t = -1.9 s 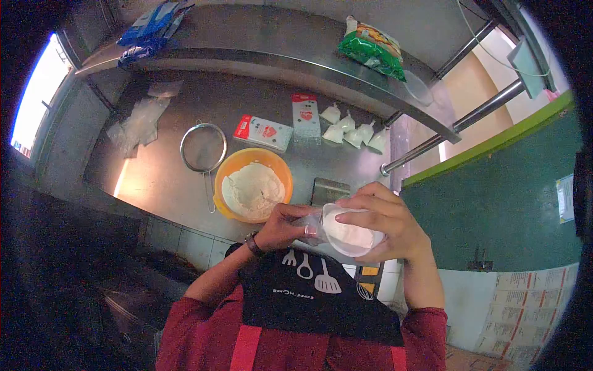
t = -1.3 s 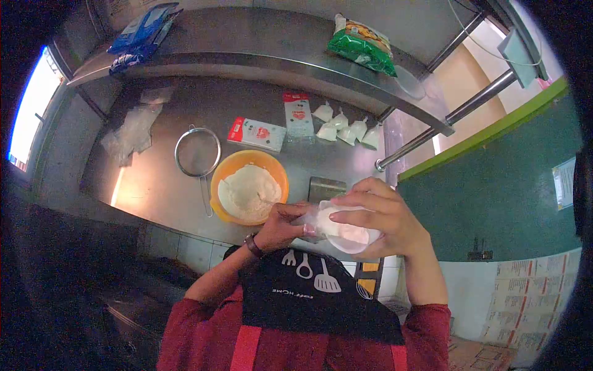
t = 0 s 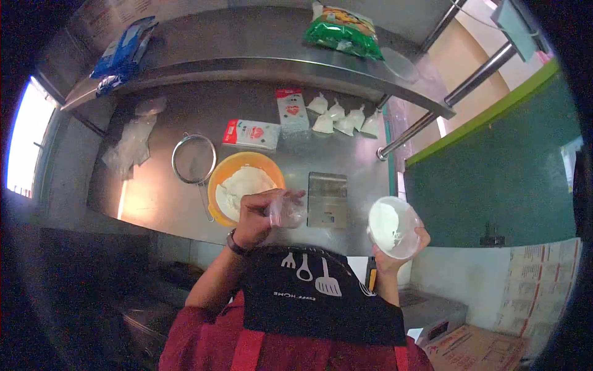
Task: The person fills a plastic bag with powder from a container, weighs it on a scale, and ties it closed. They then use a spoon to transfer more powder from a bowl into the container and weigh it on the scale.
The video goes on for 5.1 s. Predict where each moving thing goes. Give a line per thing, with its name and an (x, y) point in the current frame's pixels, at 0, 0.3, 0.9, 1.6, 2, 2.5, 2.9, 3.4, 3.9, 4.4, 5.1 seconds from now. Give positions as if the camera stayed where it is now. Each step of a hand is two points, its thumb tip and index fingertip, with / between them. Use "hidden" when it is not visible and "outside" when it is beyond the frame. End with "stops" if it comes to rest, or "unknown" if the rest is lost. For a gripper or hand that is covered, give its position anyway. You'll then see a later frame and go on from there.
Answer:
translucent round plastic container: (397, 228) (392, 224) (349, 217) (326, 219) (327, 217) (331, 211) (382, 205) (375, 219) (323, 230) (309, 227) (322, 222)
small clear plastic bag: (287, 211) (286, 208) (297, 217) (297, 218) (297, 217) (295, 217) (296, 210) (299, 216) (289, 228) stops
left hand: (287, 221)/(289, 190) (285, 213)/(288, 185) (301, 225)/(303, 201) (302, 224)/(304, 206) (303, 224)/(305, 201) (300, 223)/(304, 199) (301, 221)/(305, 196) (298, 224)/(303, 199) (294, 235)/(295, 211) (292, 234)/(292, 209) (297, 232)/(297, 206)
right hand: (376, 235)/(416, 222) (383, 230)/(411, 220) (348, 243)/(354, 195) (333, 234)/(310, 205) (333, 231)/(310, 205) (340, 235)/(323, 190) (358, 230)/(404, 202) (357, 223)/(405, 221) (330, 248)/(314, 206) (320, 240)/(290, 206) (331, 245)/(313, 201)

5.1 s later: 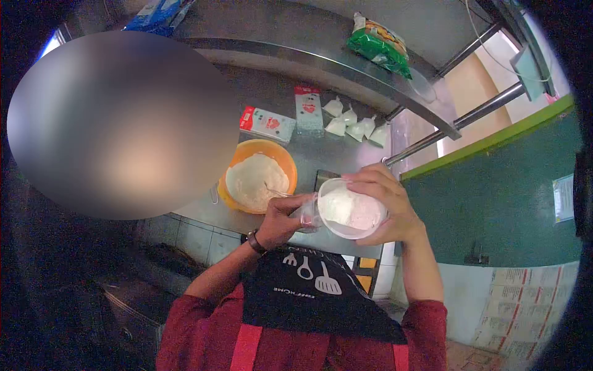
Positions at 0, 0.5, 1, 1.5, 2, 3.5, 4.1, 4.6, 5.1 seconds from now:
translucent round plastic container: (352, 209) (393, 225) (384, 221) (382, 195) (394, 203) (345, 201) (344, 198) (341, 200) (348, 196)
small clear plastic bag: (309, 214) (305, 201) (319, 206) (315, 199) (312, 199) (308, 205) stops
left hand: (315, 221)/(317, 196) (308, 205)/(309, 183) (323, 217)/(325, 201) (318, 211)/(323, 184) (316, 213)/(321, 190) (314, 214)/(317, 189) stops
right hand: (354, 232)/(350, 188) (368, 231)/(415, 223) (370, 237)/(417, 204) (371, 230)/(402, 167) (383, 226)/(420, 176) (352, 220)/(340, 168) (349, 221)/(339, 169) (345, 221)/(334, 174) (349, 222)/(353, 166)

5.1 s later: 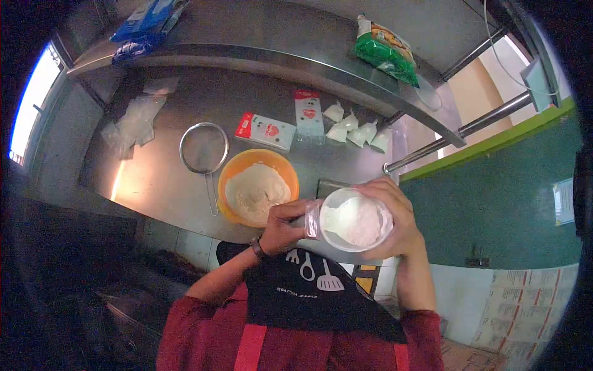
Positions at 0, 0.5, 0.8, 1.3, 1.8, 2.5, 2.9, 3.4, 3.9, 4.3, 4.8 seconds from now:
translucent round plastic container: (356, 220) (393, 241) (394, 241) (381, 247) (367, 241) (354, 228) (348, 223) (353, 223) (402, 226) (406, 236) (393, 228)
small clear plastic bag: (310, 220) (318, 215) (324, 223) (323, 238) (320, 234) (317, 223) (315, 221) (314, 221) (290, 202) (302, 218) (321, 229)
left hand: (320, 231)/(320, 202) (324, 222)/(322, 192) (327, 228)/(324, 200) (331, 246)/(333, 222) (327, 245)/(329, 218) (325, 235)/(326, 205) (322, 234)/(323, 203) (321, 233)/(322, 202) (298, 210)/(297, 186) (307, 223)/(305, 191) (324, 239)/(326, 208)
right hand: (356, 244)/(361, 190) (371, 247)/(416, 237) (380, 246)/(418, 242) (375, 270)/(391, 212) (369, 263)/(363, 208) (360, 247)/(344, 197) (352, 245)/(341, 195) (351, 246)/(347, 197) (387, 253)/(428, 205) (381, 242)/(430, 231) (384, 250)/(419, 199)

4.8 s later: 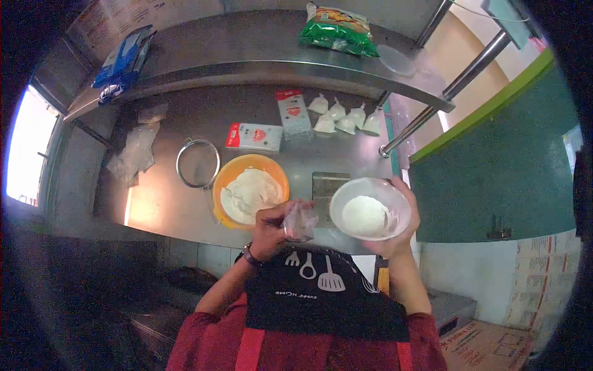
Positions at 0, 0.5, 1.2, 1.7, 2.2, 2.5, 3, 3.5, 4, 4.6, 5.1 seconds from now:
translucent round plastic container: (371, 211) (328, 215) (309, 217) (305, 212) (302, 210) (301, 206) (310, 208) (390, 221) (417, 233) (400, 222) (382, 211)
small clear plastic bag: (300, 222) (299, 221) (293, 217) (294, 217) (292, 214) (292, 213) (292, 214) (306, 213) (340, 240) (314, 212) (315, 221)
left hand: (302, 232)/(304, 200) (304, 231)/(303, 204) (303, 229)/(300, 198) (300, 228)/(297, 196) (299, 226)/(295, 194) (298, 225)/(295, 193) (300, 226)/(296, 193) (303, 229)/(308, 192) (338, 251)/(347, 223) (319, 209)/(316, 198) (327, 231)/(317, 202)
right hand: (363, 236)/(399, 174) (342, 238)/(313, 184) (322, 237)/(292, 192) (320, 233)/(286, 184) (320, 231)/(279, 184) (317, 232)/(280, 182) (322, 230)/(289, 188) (400, 225)/(420, 189) (414, 247)/(446, 219) (378, 230)/(420, 228) (381, 239)/(382, 180)

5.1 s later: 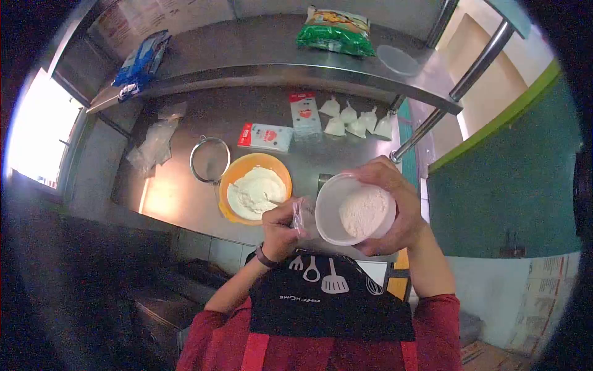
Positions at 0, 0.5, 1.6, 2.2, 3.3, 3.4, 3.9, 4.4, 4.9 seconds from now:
translucent round plastic container: (357, 211) (313, 219) (374, 217) (365, 224) (305, 216) (305, 214) (376, 212) (373, 226) (322, 214)
right hand: (357, 240)/(356, 178) (319, 245)/(294, 195) (348, 232)/(399, 209) (354, 253)/(394, 205) (314, 237)/(279, 204) (315, 238)/(279, 199) (347, 232)/(404, 208) (358, 243)/(414, 223) (327, 237)/(307, 182)

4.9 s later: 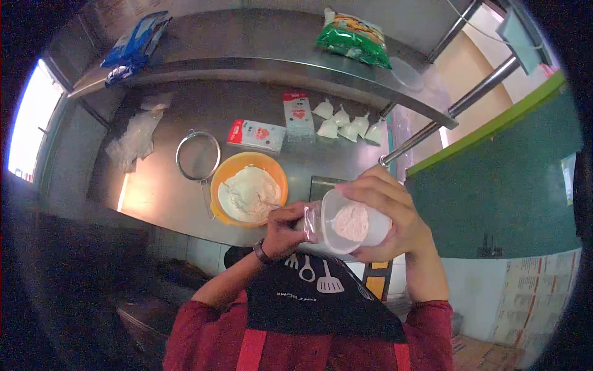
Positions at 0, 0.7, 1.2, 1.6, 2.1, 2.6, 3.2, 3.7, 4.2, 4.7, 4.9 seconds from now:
translucent round plastic container: (355, 222) (339, 217) (334, 216) (343, 210) (397, 238) (377, 232) (332, 221) (320, 224) (312, 219) (316, 211) (333, 225)
small clear plastic bag: (310, 223) (308, 220) (306, 218) (304, 216) (315, 221) (313, 222) (305, 221) (302, 218) (300, 215) (291, 218) (296, 223)
left hand: (319, 237)/(318, 204) (317, 235)/(315, 202) (315, 230)/(312, 197) (314, 231)/(310, 195) (317, 230)/(316, 201) (316, 236)/(315, 206) (311, 234)/(308, 202) (310, 233)/(307, 204) (306, 226)/(305, 202) (300, 229)/(297, 197) (306, 236)/(304, 202)
right hand: (354, 243)/(347, 190) (340, 241)/(323, 191) (336, 237)/(316, 192) (344, 238)/(349, 187) (375, 244)/(422, 248) (366, 254)/(409, 225) (336, 244)/(308, 206) (327, 242)/(291, 217) (323, 238)/(284, 217) (313, 238)/(324, 191) (320, 252)/(355, 203)

